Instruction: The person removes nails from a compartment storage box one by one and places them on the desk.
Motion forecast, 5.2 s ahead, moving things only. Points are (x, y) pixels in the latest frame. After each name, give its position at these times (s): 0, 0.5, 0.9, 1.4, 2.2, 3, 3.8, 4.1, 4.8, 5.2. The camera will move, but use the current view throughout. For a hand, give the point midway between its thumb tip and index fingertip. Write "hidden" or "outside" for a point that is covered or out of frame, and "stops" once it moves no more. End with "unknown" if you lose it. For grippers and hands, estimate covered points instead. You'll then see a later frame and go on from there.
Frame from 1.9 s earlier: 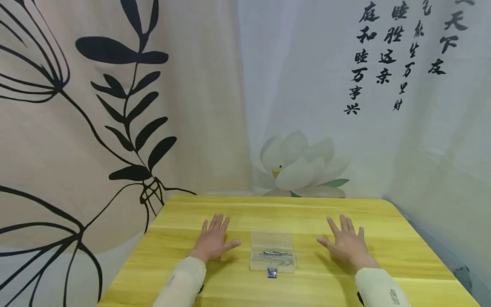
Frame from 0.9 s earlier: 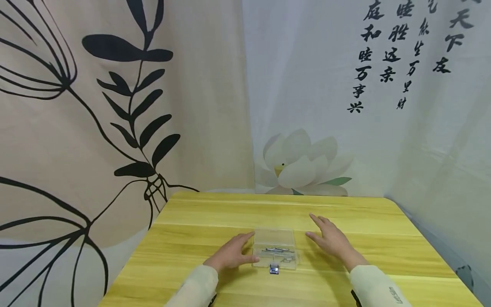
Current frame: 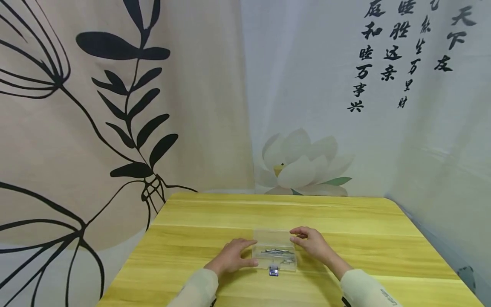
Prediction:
right hand: (286, 235) (283, 241) (281, 246) (280, 247) (280, 247) (279, 247) (274, 248) (273, 249) stops

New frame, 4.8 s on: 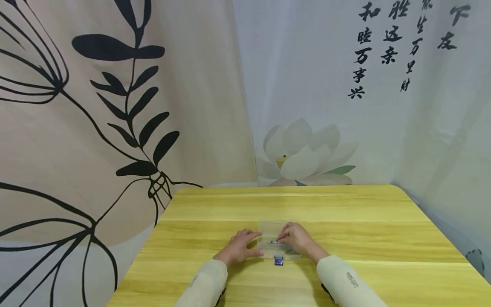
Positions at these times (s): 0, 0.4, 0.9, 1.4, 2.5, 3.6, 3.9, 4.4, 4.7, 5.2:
silver metal nail: hidden hidden hidden hidden (306, 236) (331, 243) stops
right hand: (273, 242) (274, 243) (274, 244) (274, 243) (305, 236) (329, 241) (325, 237) (311, 227) (300, 230) (292, 236)

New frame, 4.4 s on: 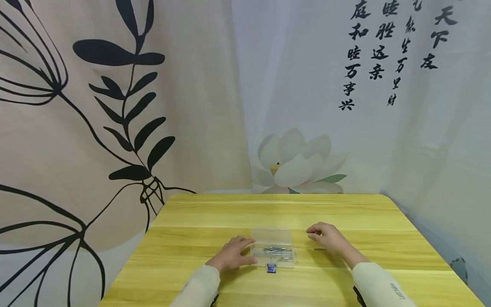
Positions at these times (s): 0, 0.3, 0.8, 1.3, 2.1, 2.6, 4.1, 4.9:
left hand: (252, 250) (251, 249) (251, 246) (251, 239) (260, 242) (260, 247) (263, 249) (263, 250)
right hand: (303, 233) (292, 236) (284, 242) (277, 247) (276, 252) (276, 252) unknown

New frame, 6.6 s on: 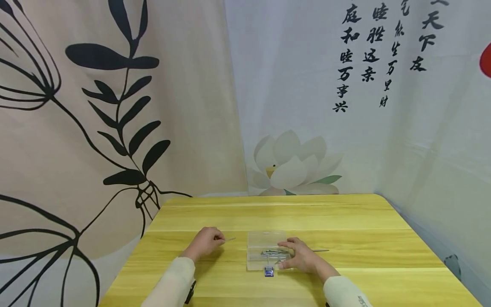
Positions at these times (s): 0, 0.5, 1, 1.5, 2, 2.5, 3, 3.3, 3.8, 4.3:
silver metal nail: (229, 240) (224, 250) stops
left hand: (221, 242) (216, 251) (213, 253) (215, 251) (231, 240) (251, 241) (262, 246) (263, 247) stops

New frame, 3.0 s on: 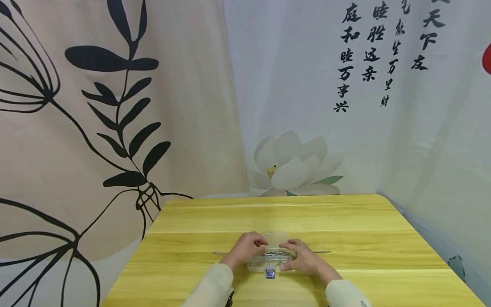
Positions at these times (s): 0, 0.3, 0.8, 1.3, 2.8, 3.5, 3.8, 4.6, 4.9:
silver metal nail: hidden hidden hidden hidden hidden hidden hidden (250, 236) (227, 244)
left hand: (263, 247) (264, 248) (264, 251) (264, 252) (266, 254) (263, 255) (263, 255) (240, 237) (218, 244)

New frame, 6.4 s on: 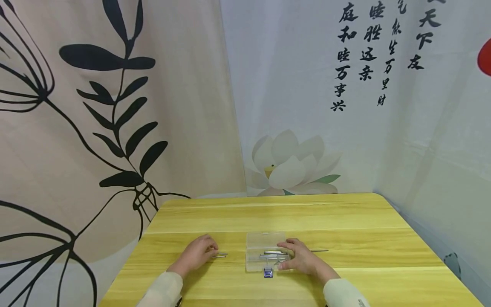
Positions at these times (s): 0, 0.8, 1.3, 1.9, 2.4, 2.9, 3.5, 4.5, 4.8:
left hand: (214, 251) (249, 243) (260, 250) (259, 252) stops

